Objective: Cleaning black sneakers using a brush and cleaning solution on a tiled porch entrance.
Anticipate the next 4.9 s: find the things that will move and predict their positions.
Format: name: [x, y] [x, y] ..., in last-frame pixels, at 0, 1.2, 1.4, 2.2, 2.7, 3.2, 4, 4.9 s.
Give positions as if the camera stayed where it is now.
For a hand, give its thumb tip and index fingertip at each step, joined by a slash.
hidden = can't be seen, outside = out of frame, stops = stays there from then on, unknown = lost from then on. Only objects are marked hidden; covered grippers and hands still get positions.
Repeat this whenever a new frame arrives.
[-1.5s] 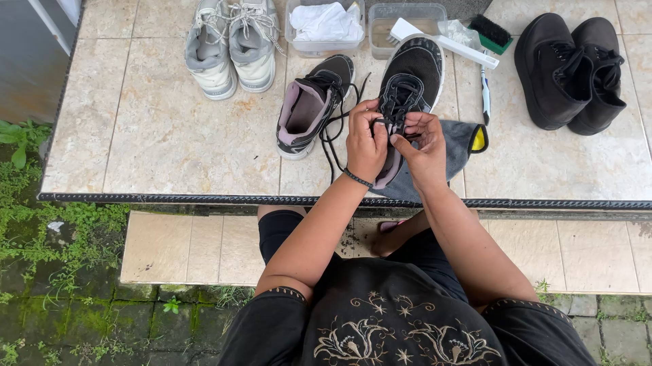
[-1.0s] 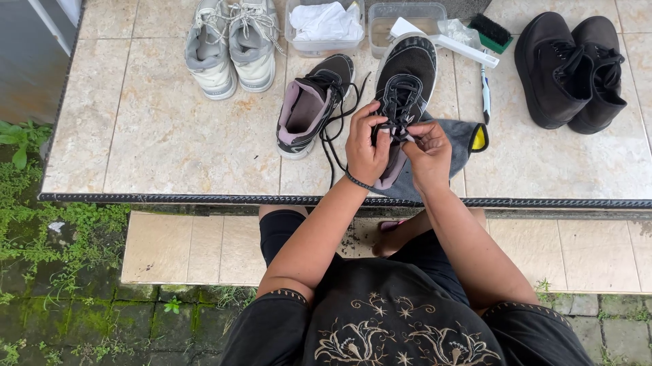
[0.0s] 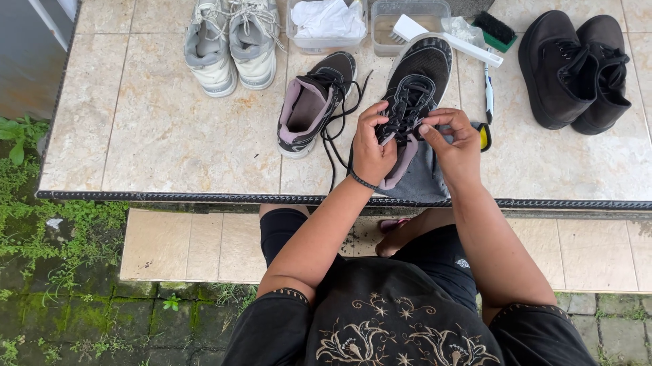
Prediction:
right hand: [418, 127]/[425, 122] [416, 125]/[417, 123] [416, 126]/[416, 123] [413, 133]/[414, 121] [414, 132]/[415, 127] [416, 125]/[418, 125] [408, 132]/[411, 123] [415, 132]/[414, 130]

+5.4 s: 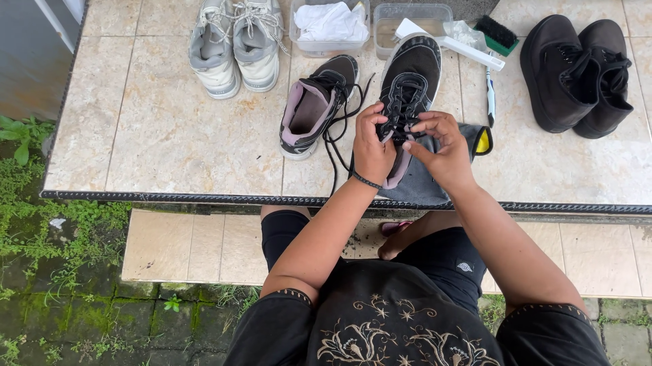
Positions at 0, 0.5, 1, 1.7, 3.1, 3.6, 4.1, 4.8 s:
black sneaker with pink lining: [405, 106] [409, 107] [410, 107] [403, 113] [398, 126] stops
left hand: [383, 131]/[384, 123] [392, 132]/[392, 126] [393, 133]/[393, 128] [392, 125]/[388, 112] [366, 107]/[367, 113] [331, 78]/[326, 78] [389, 122]/[388, 115] [388, 124]/[389, 119]
right hand: [404, 145]/[417, 130] [404, 142]/[410, 138] [406, 143]/[411, 139] [427, 132]/[430, 130] [428, 123]/[425, 120] [463, 110]/[469, 110] [411, 98]/[403, 91] [404, 101]/[402, 94]

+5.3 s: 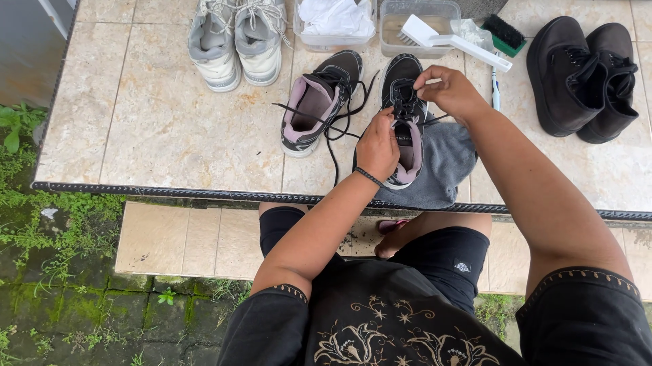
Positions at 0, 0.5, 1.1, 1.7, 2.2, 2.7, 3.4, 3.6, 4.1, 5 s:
left hand: [387, 131]/[392, 124] [389, 132]/[395, 125] [390, 131]/[395, 125] [390, 95]/[395, 90] [394, 96]/[389, 98] [393, 102]/[390, 99] [393, 111]/[392, 97] [394, 110]/[392, 96] [395, 115]/[393, 94] [395, 116]/[392, 93]
right hand: [419, 96]/[418, 88] [423, 86]/[418, 81] [421, 97]/[424, 91] [411, 101]/[407, 94] [409, 104]/[406, 99] [413, 102]/[413, 100] [404, 106]/[403, 105] [402, 104]/[402, 104] [403, 106]/[402, 108] [406, 106]/[404, 100]

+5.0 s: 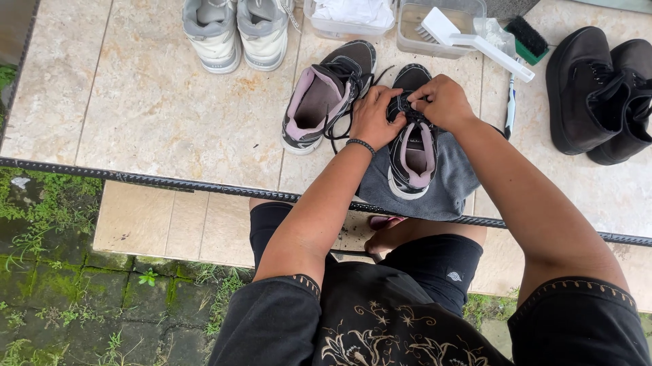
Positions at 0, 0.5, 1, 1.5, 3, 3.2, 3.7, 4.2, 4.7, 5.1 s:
right hand: [415, 105]/[413, 99] [413, 101]/[414, 98] [433, 90]/[423, 89] [422, 103]/[424, 95] [411, 97]/[413, 97] [413, 99]/[407, 98] [413, 101]/[407, 96] [413, 105]/[406, 104] [410, 110]/[402, 103] [411, 108]/[411, 110]

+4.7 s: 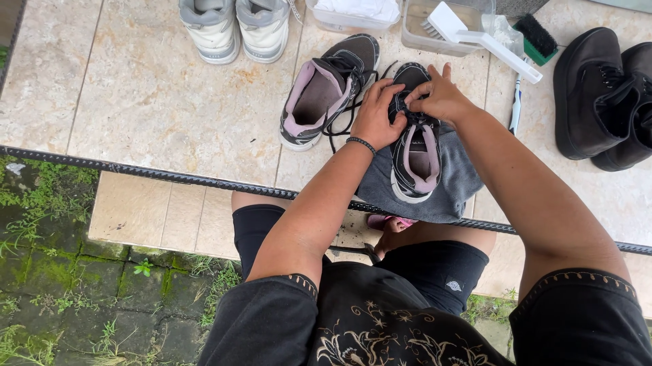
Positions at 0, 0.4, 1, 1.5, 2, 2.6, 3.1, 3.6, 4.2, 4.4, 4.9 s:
black sneaker with pink lining: [414, 132] [416, 133] [416, 134] [416, 134] [416, 134] [417, 135] [422, 132] [416, 142] [421, 161] [417, 151] [420, 160]
left hand: [399, 113]/[402, 86] [401, 116]/[402, 88] [403, 114]/[403, 89] [403, 116]/[406, 88] [404, 114]/[406, 89] [402, 115]/[411, 96] [404, 97]/[404, 89] [399, 119]/[385, 136] [425, 115]/[426, 117] [408, 153]/[391, 127] [361, 116]/[371, 132]
right hand: [412, 108]/[404, 101] [414, 106]/[413, 108] [425, 113]/[427, 104] [423, 110]/[423, 106] [422, 108]/[422, 105] [429, 110]/[428, 106] [442, 124]/[441, 116] [463, 132]/[462, 127] [491, 133]/[494, 126] [512, 147]/[511, 141] [582, 178]/[581, 171]

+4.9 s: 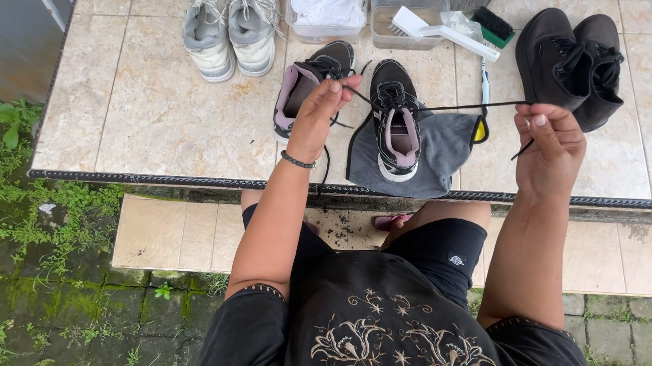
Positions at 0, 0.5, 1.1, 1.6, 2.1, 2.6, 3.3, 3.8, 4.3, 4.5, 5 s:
left hand: [336, 86]/[348, 101] [432, 111]/[443, 116] [416, 99]/[422, 87] [423, 84]/[406, 82] [385, 73]/[385, 76] [385, 113]/[391, 95] [372, 106]/[367, 116] [405, 94]/[409, 88] [409, 90]/[408, 93] [405, 91]/[410, 89] [396, 98]/[402, 95]
right hand: [536, 116]/[536, 111] [456, 107]/[472, 63] [415, 110]/[424, 98] [438, 96]/[437, 104] [471, 63]/[476, 64] [424, 105]/[421, 91] [427, 105]/[427, 112] [424, 81]/[424, 93] [430, 75]/[445, 60] [402, 96]/[407, 85] [410, 92]/[409, 89]

